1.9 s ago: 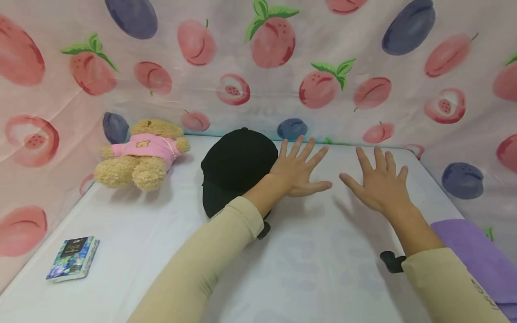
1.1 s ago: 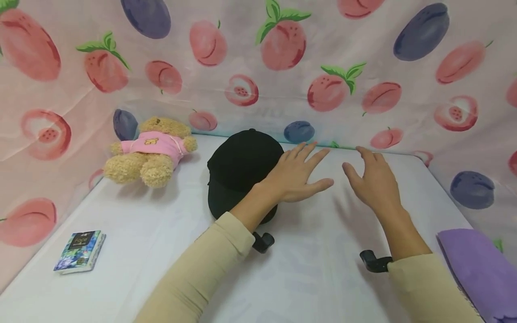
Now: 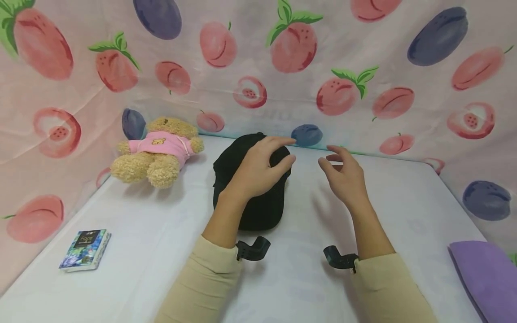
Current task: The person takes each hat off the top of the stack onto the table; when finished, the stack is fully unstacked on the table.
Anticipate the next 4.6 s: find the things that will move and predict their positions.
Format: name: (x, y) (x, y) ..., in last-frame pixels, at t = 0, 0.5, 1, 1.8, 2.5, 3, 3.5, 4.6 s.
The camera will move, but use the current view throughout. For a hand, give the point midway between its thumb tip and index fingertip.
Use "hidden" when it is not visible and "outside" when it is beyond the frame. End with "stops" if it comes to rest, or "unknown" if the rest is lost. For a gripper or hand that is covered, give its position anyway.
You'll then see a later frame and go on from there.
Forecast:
plain black baseball cap: (252, 182) (252, 182) (252, 182) (255, 179) (257, 177) (261, 170) (263, 165) (287, 158)
left hand: (296, 150) (259, 141) (233, 144) (228, 163) (229, 161) (230, 157) (233, 151) (248, 146)
right hand: (325, 152) (310, 152) (296, 156) (286, 166) (286, 164) (289, 160) (296, 153) (314, 149)

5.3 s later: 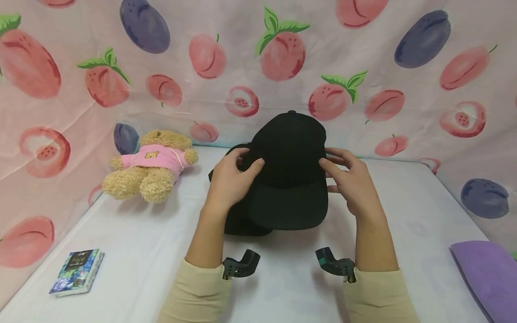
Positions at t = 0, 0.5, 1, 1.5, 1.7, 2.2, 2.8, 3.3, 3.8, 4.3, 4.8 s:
plain black baseball cap: (288, 170) (301, 171) (309, 172) (324, 181) (328, 183) (338, 179) (345, 178) (349, 182) (351, 186) (358, 186) (368, 189)
left hand: (257, 154) (270, 156) (276, 156) (293, 164) (298, 166) (309, 165) (316, 167) (320, 171) (322, 174) (331, 176) (341, 181)
right hand: (324, 152) (337, 155) (342, 157) (357, 165) (361, 166) (370, 164) (378, 164) (382, 167) (382, 170) (389, 172) (399, 175)

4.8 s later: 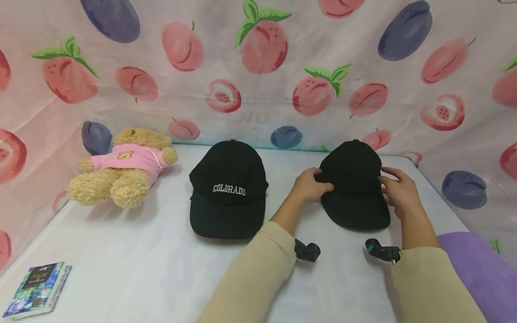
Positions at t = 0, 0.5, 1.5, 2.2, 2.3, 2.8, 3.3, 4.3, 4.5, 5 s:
plain black baseball cap: (353, 184) (355, 182) (363, 180) (366, 177) (367, 176) (370, 172) (376, 170) (386, 166) stops
left hand: (327, 177) (330, 179) (340, 186) (332, 190) (330, 190) (323, 191) (308, 183) (209, 158) (205, 162) (204, 174)
right hand: (383, 170) (382, 171) (380, 177) (385, 174) (386, 174) (389, 172) (395, 171) (403, 170) stops

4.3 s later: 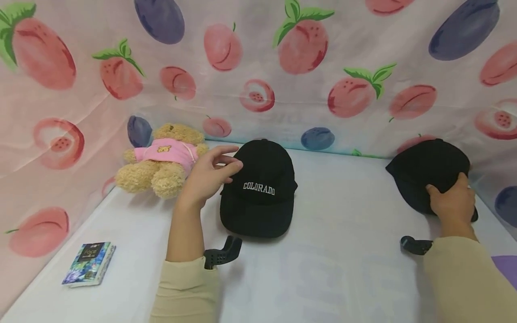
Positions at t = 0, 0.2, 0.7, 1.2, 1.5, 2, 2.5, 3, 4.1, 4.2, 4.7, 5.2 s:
left hand: (242, 156) (238, 160) (235, 171) stops
right hand: (450, 181) (451, 180) (450, 180) (452, 181) (447, 174) (430, 165) (404, 160) (370, 159) (311, 173) (306, 175) (291, 182) (291, 180)

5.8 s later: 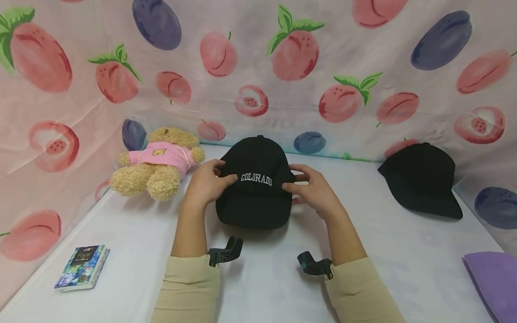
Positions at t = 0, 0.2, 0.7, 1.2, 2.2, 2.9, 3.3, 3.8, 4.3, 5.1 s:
black COLORADO baseball cap: (255, 179) (257, 177) (267, 173) (279, 169) (306, 168) (319, 168) (326, 169) (332, 171) (336, 175) (342, 184)
left hand: (232, 170) (232, 166) (241, 162) (250, 162) (277, 160) (291, 158) (299, 160) (306, 161) (312, 167) (319, 179)
right hand: (286, 176) (288, 173) (298, 166) (310, 163) (338, 160) (352, 160) (357, 161) (363, 163) (365, 168) (370, 176)

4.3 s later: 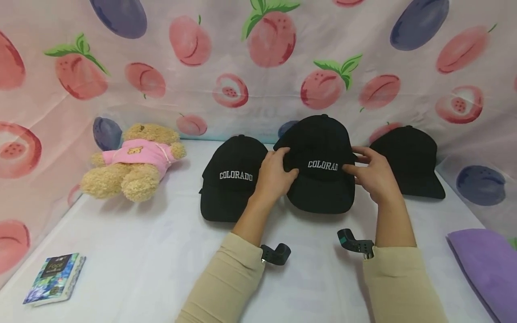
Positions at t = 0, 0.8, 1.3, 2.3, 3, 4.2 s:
black COLORADO baseball cap: (320, 164) (327, 173) (331, 171) (332, 169) (336, 164) (340, 160)
left hand: (296, 158) (304, 169) (309, 168) (312, 171) (315, 183) (253, 151)
right hand: (349, 156) (354, 163) (354, 163) (346, 167) (351, 164) (357, 161)

